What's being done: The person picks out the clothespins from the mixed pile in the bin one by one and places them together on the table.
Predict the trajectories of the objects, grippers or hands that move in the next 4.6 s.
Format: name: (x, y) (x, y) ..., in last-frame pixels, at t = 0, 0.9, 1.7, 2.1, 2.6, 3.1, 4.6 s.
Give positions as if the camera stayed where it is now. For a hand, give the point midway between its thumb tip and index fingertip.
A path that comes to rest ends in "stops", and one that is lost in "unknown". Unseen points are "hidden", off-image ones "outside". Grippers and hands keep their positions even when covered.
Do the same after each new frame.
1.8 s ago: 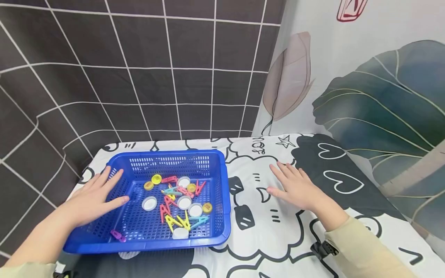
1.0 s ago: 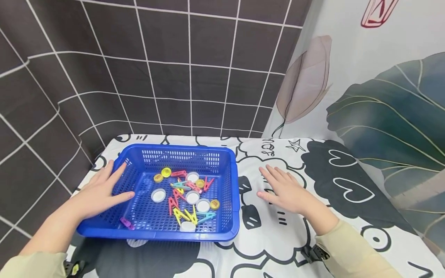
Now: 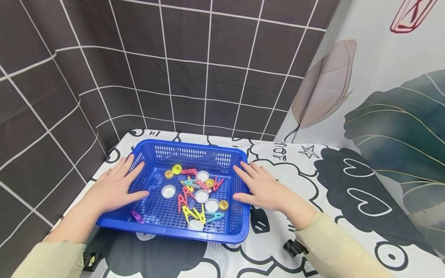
right hand: (237, 182) (204, 187) (196, 201) (195, 208) (198, 216) (192, 216) (195, 214)

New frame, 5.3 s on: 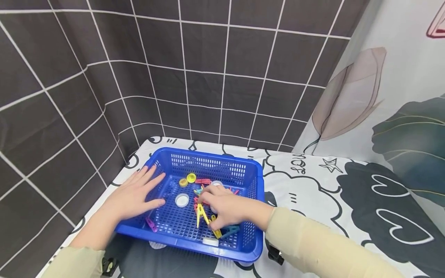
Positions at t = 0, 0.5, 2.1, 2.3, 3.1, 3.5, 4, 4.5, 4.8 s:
yellow clothespin: (202, 214) (219, 201) (273, 179) (278, 178) (281, 184) (280, 188) (280, 190) stops
right hand: (206, 215) (222, 204) (278, 181) (283, 181) (286, 187) (285, 192) (285, 195) (285, 194) (285, 190)

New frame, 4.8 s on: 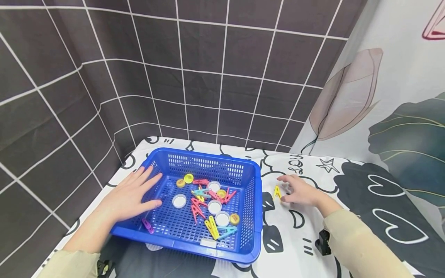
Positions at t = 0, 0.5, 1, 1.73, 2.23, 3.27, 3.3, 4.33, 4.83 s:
right hand: (283, 190) (278, 179) (272, 173) (246, 173) (231, 183) (211, 209) (211, 210) (209, 226) (213, 229)

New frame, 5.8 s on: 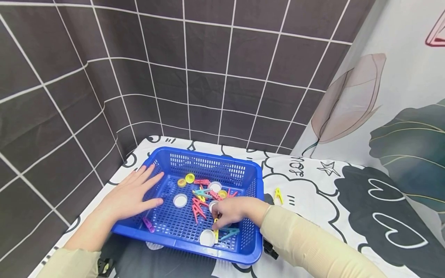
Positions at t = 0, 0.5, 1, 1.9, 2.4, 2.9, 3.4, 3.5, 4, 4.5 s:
yellow clothespin: (216, 232) (222, 238) (224, 239) (214, 233) (217, 215) (231, 199) (249, 187) (253, 187) (274, 184) (287, 186)
right hand: (218, 228) (221, 233) (223, 236) (220, 229) (224, 214) (239, 198) (259, 188) (263, 188) (283, 188) (295, 191)

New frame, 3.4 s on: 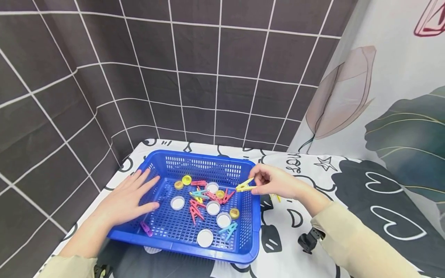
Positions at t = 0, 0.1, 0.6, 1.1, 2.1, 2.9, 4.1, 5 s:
yellow clothespin: (245, 186) (248, 186) (270, 183) (283, 184) (294, 193) (296, 196) stops
right hand: (254, 187) (259, 187) (279, 185) (292, 188) (300, 197) (300, 202) (300, 197) (267, 176)

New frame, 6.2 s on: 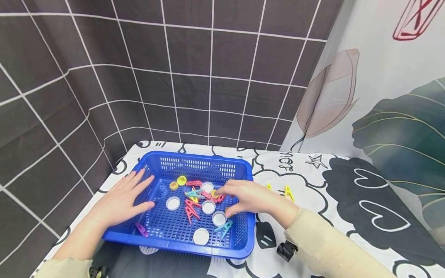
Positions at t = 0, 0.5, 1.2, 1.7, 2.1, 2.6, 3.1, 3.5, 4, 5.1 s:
light blue clothespin: (225, 227) (225, 227) (225, 227) (218, 227) (213, 228) (208, 229) (206, 225) (208, 215) (217, 200) (260, 182)
right hand: (222, 207) (218, 219) (219, 237) (223, 239) (214, 238) (211, 233) (206, 226) (214, 213) (226, 199) (270, 188)

